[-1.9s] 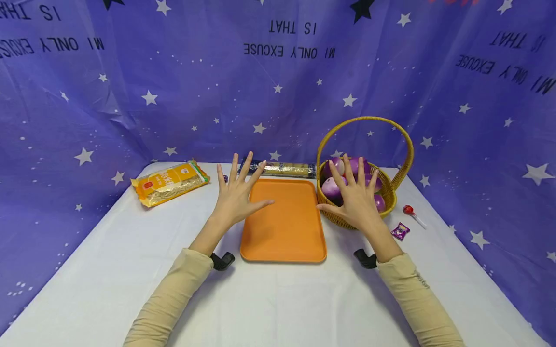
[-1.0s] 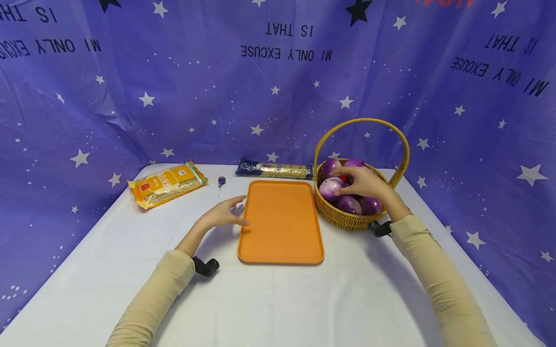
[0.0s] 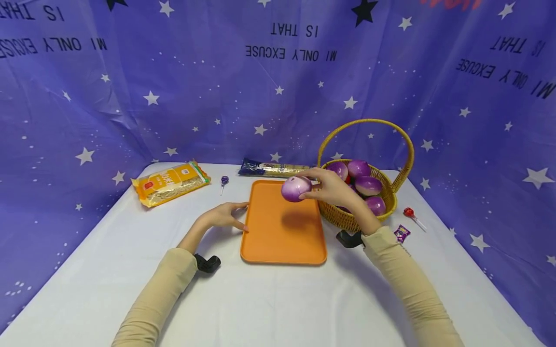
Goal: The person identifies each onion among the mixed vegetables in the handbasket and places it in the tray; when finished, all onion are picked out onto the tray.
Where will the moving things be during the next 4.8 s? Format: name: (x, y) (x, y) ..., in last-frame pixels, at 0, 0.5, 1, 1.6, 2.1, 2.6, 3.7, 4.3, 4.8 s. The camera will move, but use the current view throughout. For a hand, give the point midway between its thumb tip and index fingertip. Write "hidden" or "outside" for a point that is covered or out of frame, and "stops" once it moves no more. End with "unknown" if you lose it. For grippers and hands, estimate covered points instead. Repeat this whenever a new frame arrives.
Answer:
pale purple onion: (295, 189) (264, 186) stops
purple and white onion: (336, 171) (336, 171) (336, 171) (336, 171) (336, 171) (335, 173) (333, 179) (289, 188) (286, 187)
right hand: (297, 186) (264, 183) (261, 179) (275, 184) (321, 181) (332, 173) (333, 176) (288, 184) (286, 182)

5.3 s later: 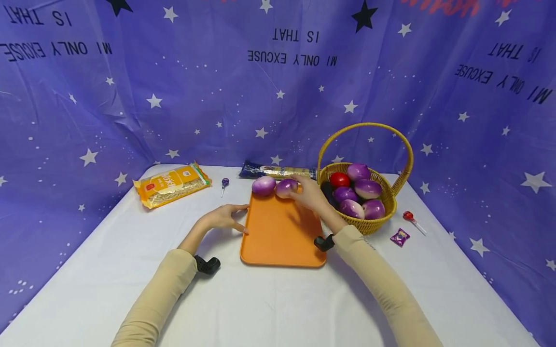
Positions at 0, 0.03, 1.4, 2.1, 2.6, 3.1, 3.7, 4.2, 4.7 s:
purple and white onion: (367, 189) (367, 189) (367, 188) (362, 181) (314, 196) (274, 203) (270, 199) stops
right hand: (287, 184) (288, 185) (364, 186) (360, 181) (313, 198) (270, 204) (267, 198) (298, 196) (347, 178)

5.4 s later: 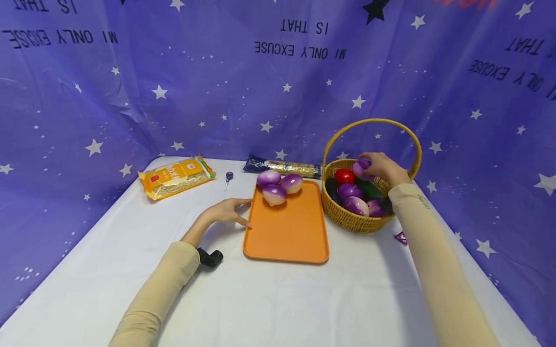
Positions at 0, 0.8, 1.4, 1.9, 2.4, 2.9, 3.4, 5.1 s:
purple and white onion: (363, 168) (366, 166) (338, 176) (300, 190) (297, 197) stops
purple and white onion: (356, 206) (356, 206) (356, 206) (356, 206) (356, 206) (356, 206) hidden (325, 195)
right hand: (360, 166) (365, 165) (338, 176) (299, 192) (292, 196) (299, 197) (334, 199) (328, 195)

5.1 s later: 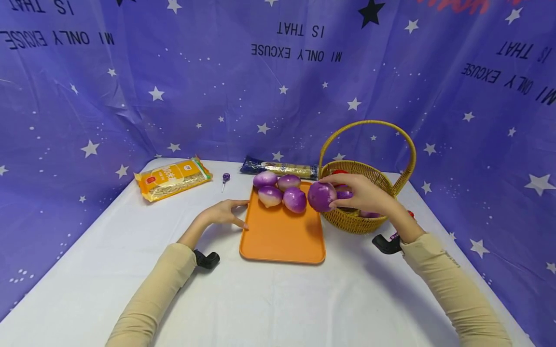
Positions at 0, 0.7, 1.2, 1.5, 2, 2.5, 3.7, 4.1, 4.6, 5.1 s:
purple and white onion: (321, 196) (273, 217) stops
dark purple onion: (345, 193) (345, 193) (345, 193) (345, 193) (345, 193) (346, 197) (333, 182) (307, 208) (299, 218) (300, 220)
right hand: (324, 196) (274, 213) (277, 212) (289, 208) (337, 195) (342, 193) (331, 181) (306, 209) (296, 219) (310, 213)

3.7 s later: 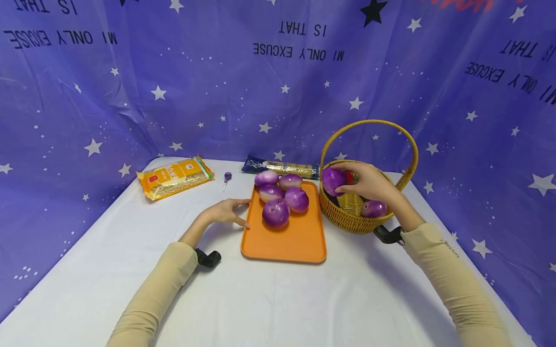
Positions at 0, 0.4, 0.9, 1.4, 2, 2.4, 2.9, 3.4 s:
dark purple onion: (334, 181) (308, 207) (300, 218) stops
right hand: (333, 181) (308, 208) (297, 218) (311, 213) (359, 202) (370, 202) (370, 205) unknown

